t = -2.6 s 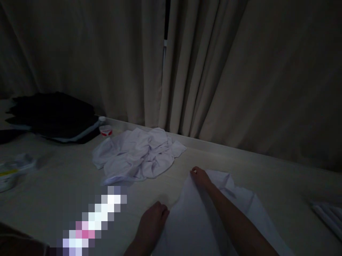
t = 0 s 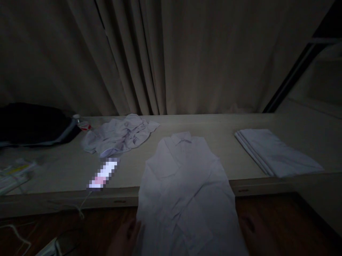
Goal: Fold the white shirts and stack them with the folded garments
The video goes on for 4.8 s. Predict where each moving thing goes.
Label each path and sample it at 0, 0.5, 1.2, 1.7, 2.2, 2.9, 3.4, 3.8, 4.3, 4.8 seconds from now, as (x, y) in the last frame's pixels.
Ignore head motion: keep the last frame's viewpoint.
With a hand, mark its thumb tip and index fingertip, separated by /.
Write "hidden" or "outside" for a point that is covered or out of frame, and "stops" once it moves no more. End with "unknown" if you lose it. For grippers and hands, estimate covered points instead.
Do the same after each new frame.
white collared shirt with crossed sleeves: (187, 196) (186, 189) (187, 189) (187, 189) (183, 182) (176, 162) (175, 162) (172, 161) (179, 172) (181, 179)
left hand: (142, 220)/(141, 218) (159, 206)/(157, 211) (159, 207)/(157, 210) (157, 211)/(157, 218) (140, 171)/(142, 173) (146, 163)/(146, 163) (145, 164)/(144, 167) (146, 152)/(146, 154) (161, 140)/(159, 140) (160, 140)/(159, 142)
right hand: (241, 221)/(238, 221) (205, 222)/(202, 216) (211, 217)/(210, 217) (211, 220)/(210, 223) (197, 191)/(197, 195) (162, 140)/(161, 138) (159, 141)/(158, 141) (166, 140)/(165, 137) (210, 167)/(210, 163) (209, 167)/(210, 160)

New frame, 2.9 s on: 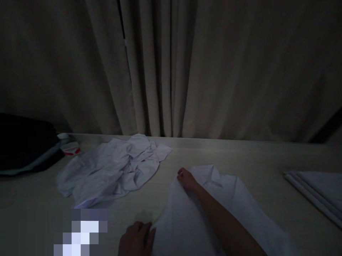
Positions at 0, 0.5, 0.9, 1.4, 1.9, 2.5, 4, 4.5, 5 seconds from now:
white collared shirt with crossed sleeves: (208, 235) (205, 232) (204, 236) outside outside outside outside stops
left hand: (153, 230)/(152, 227) (152, 233)/(149, 238) (156, 207)/(155, 207) (178, 177)/(175, 177) (176, 177)/(173, 178) (171, 175)/(169, 177) (175, 177)/(172, 174) (174, 178)/(171, 176) (173, 174)/(169, 174)
right hand: (180, 178)/(178, 174) (175, 179)/(172, 178) (188, 182)/(185, 177) outside/(282, 250) outside/(272, 235) outside/(268, 236) stops

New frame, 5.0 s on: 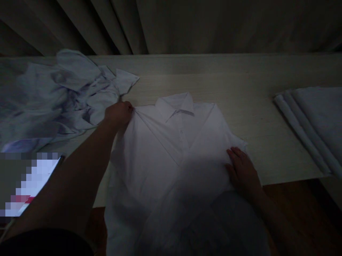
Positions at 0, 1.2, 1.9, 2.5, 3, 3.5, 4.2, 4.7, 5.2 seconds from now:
white collared shirt with crossed sleeves: (184, 186) (183, 154) (180, 155) (180, 155) (178, 154) (180, 151) (179, 160) (178, 160) (178, 155)
left hand: (133, 108)/(131, 108) (131, 107)/(130, 112) (128, 107)/(127, 112) (127, 108)/(127, 111) (125, 105)/(126, 110) (129, 108)/(128, 113) (123, 112)/(126, 115) (126, 110)/(127, 115) (144, 104)/(144, 104)
right hand: (227, 165)/(228, 150) (222, 101)/(214, 99) (216, 101)/(213, 104) (213, 102)/(214, 105) (219, 98)/(218, 103) (215, 104)/(217, 106) unknown

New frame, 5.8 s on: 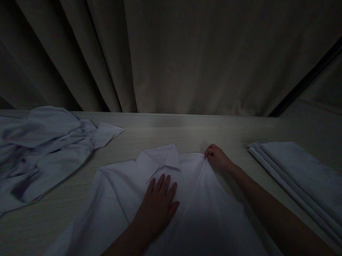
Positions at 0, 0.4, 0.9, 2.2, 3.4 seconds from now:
white collared shirt with crossed sleeves: (166, 231) (167, 232) (170, 242) (168, 243) (163, 251)
left hand: (177, 203)/(177, 186) (177, 203)/(177, 186) (172, 210)/(171, 189) (90, 178)/(95, 180) (119, 240)/(115, 210)
right hand: (209, 156)/(205, 158) (210, 151)/(206, 151) (202, 156)/(204, 158) (202, 157)/(203, 159) (115, 182)/(117, 180)

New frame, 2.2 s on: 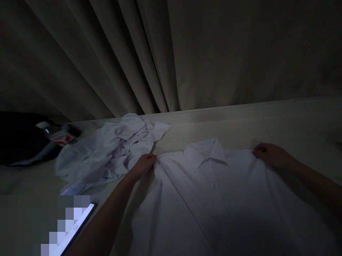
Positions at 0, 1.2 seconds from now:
left hand: (157, 159)/(160, 161) (183, 206)/(176, 185)
right hand: (253, 151)/(254, 153) (175, 164)/(175, 163)

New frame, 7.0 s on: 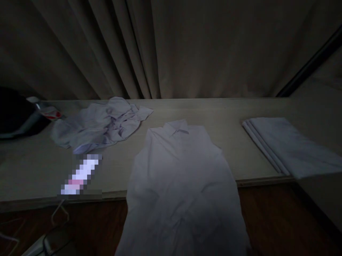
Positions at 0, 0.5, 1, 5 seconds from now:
white collared shirt with crossed sleeves: (184, 192) (184, 192) (181, 175) (180, 173)

